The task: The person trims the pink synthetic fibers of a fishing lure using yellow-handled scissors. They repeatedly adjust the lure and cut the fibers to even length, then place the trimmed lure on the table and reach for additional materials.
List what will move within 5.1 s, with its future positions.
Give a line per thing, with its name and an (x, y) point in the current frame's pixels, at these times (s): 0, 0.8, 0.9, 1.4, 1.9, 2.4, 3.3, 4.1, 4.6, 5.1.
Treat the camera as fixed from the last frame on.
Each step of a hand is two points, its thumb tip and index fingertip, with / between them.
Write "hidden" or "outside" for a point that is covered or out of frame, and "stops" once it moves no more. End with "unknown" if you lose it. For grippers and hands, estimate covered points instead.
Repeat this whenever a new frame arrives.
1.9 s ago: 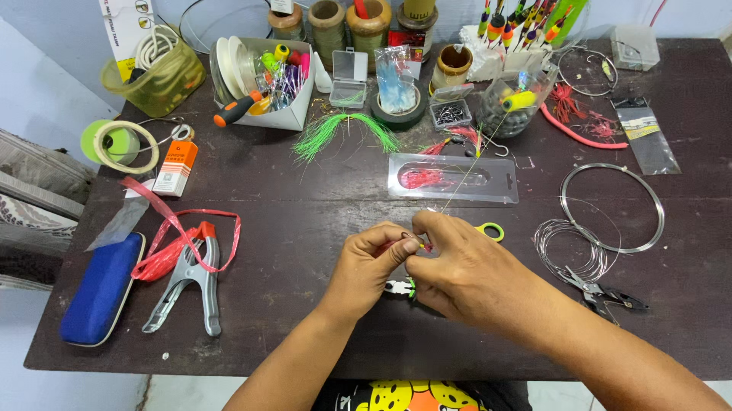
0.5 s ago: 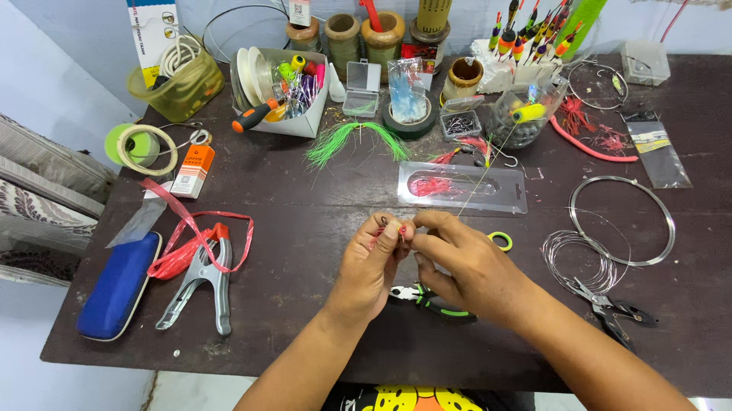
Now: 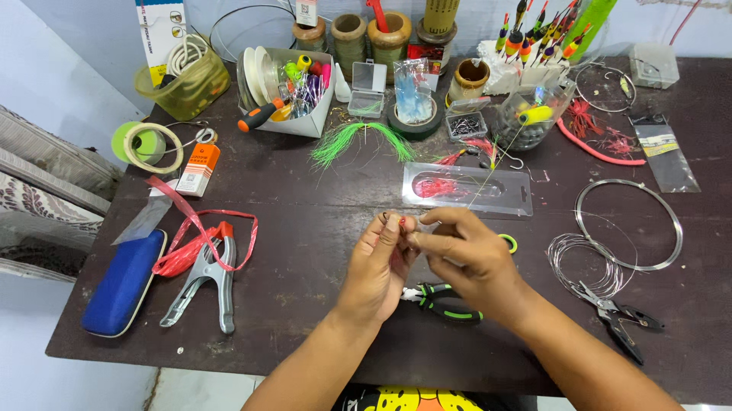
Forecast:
pink fiber fishing lure: (396, 224) (386, 223) (386, 221) (381, 217) (377, 214) (390, 221) (389, 193) (401, 163) (410, 179) (413, 182)
thin yellow tying thread: (478, 192) (481, 198) (483, 198) (485, 207) (491, 214) (503, 216) hidden hidden hidden hidden
left hand: (392, 216)/(398, 223) (389, 215)/(392, 220) (387, 216)/(388, 219) (381, 211)/(385, 217) (377, 212)/(381, 215) (402, 219)/(403, 214) (404, 184)/(407, 186) (412, 166)/(416, 170) (424, 180)/(421, 186) (433, 196)/(428, 192)
right hand: (429, 248)/(409, 241) (437, 241)/(432, 220) (444, 241)/(438, 227) (443, 254)/(437, 251) (438, 290)/(428, 288) (468, 296)/(453, 307) (483, 194)/(475, 181) (422, 155)/(425, 157) (425, 174)/(414, 167) (435, 176)/(428, 172)

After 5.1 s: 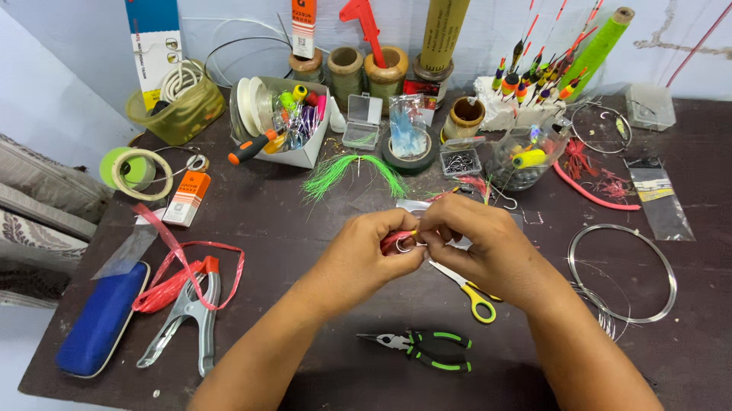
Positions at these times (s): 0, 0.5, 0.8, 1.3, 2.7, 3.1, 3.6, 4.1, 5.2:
pink fiber fishing lure: (400, 239) (403, 218) (412, 207) (408, 195) (404, 211) (399, 215) (399, 202) (395, 199) (388, 189)
left hand: (421, 252)/(416, 248) (400, 233)/(406, 232) (409, 237)/(409, 238) (411, 244)/(413, 245) (406, 223)/(417, 217) (412, 230)/(418, 218) (419, 232)/(425, 226) (416, 233)/(413, 232) (388, 185)/(402, 153)
right hand: (423, 235)/(415, 233) (441, 221)/(442, 219) (445, 212)/(443, 210) (445, 214)/(444, 212) (429, 219)/(430, 218) (427, 221)/(427, 221) (431, 205)/(424, 206) (431, 202)/(425, 202) (419, 209)/(418, 209)

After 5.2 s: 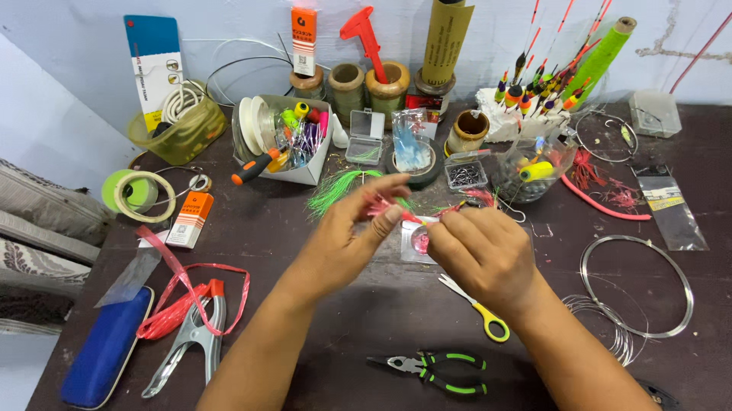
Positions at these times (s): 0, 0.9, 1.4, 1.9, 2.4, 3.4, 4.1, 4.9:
pink fiber fishing lure: (397, 211) (379, 201) (386, 194) (400, 101) (389, 98) (435, 185) (446, 191) (446, 192)
yellow-handled scissors: (478, 308) (473, 297) (476, 302) (479, 304) (482, 310) (507, 227) (501, 248) (499, 249)
left hand: (397, 209)/(410, 174) (394, 199)/(396, 194) (393, 193)/(398, 186) (406, 105)/(411, 93) (397, 101)/(402, 96) (442, 189)/(444, 182) (455, 192)/(458, 183) (457, 192)/(462, 183)
right hand: (429, 231)/(428, 231) (475, 299)/(483, 286) (486, 320)/(485, 309) (504, 323)/(497, 316) (504, 325)/(502, 316) (512, 253)/(507, 217) (511, 278)/(486, 270) (508, 280)/(486, 269)

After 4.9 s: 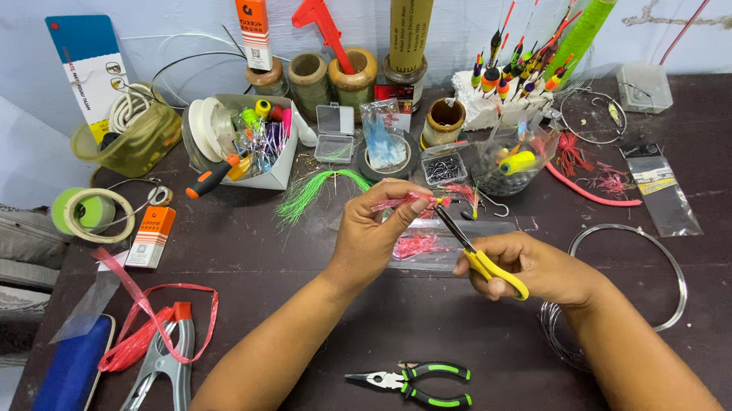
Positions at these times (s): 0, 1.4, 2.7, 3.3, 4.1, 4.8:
right hand: (488, 292)/(465, 277) (478, 292)/(458, 274) (482, 296)/(456, 278) (482, 292)/(465, 284) (475, 290)/(463, 283) (487, 278)/(457, 250)

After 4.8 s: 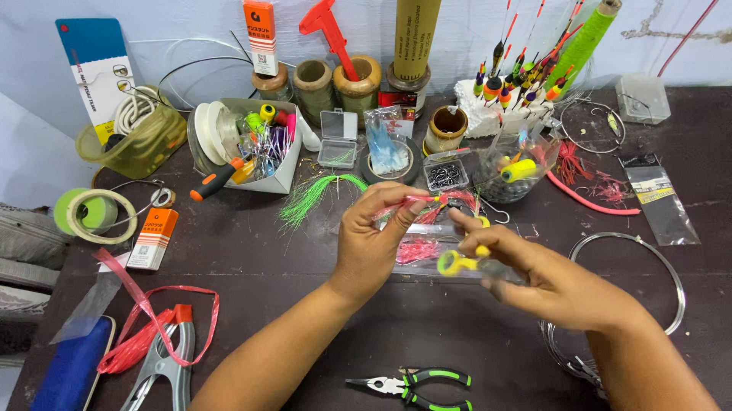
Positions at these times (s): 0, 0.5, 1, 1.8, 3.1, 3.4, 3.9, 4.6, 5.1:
pink fiber fishing lure: (416, 201) (430, 225) (410, 196) (320, 149) (386, 190) (392, 199) (393, 197) (388, 198) (385, 223)
yellow-handled scissors: (471, 260) (489, 314) (482, 315) (456, 279) (475, 270) (460, 288) (530, 224) (488, 265) (500, 260)
left hand: (421, 204)/(425, 198) (439, 226)/(444, 217) (412, 195)/(421, 190) (330, 149)/(330, 140) (390, 193)/(395, 185) (398, 203)/(401, 195) (395, 201)/(400, 194) (391, 200)/(396, 194) (397, 223)/(398, 215)
right hand: (488, 283)/(459, 256) (452, 255)/(444, 238) (442, 255)/(430, 248) (447, 241)/(430, 235) (581, 236)/(499, 271) (490, 265)/(468, 284) (642, 271)/(488, 202) (451, 256)/(441, 283) (434, 254)/(431, 228)

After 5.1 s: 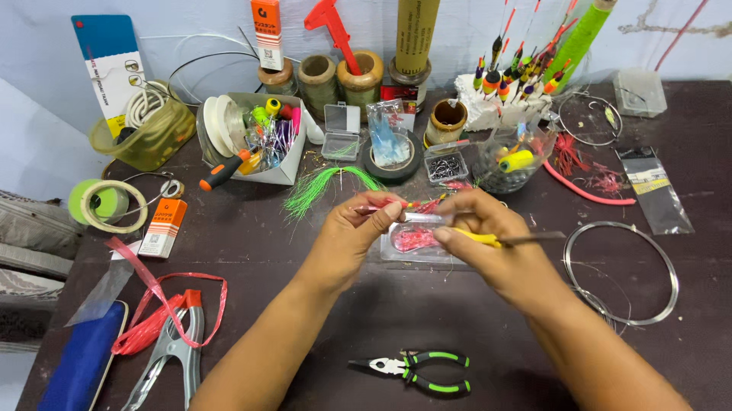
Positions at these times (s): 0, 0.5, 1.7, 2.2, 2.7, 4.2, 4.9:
pink fiber fishing lure: (389, 207) (401, 230) (391, 209) (398, 211) (408, 227) (393, 220) (387, 206)
yellow-handled scissors: (499, 240) (485, 237) (496, 220) (495, 228) (489, 241) (486, 244) (457, 306)
left hand: (400, 207)/(401, 200) (408, 234)/(412, 222) (392, 211)/(401, 209) (401, 216)/(407, 214) (413, 234)/(413, 220) (403, 220)/(405, 214) (382, 208)/(386, 214)
right hand: (436, 235)/(433, 210) (419, 242)/(413, 219) (444, 206)/(429, 213) (434, 224)/(429, 202) (430, 235)/(425, 216) (443, 238)/(440, 219) (449, 312)/(471, 302)

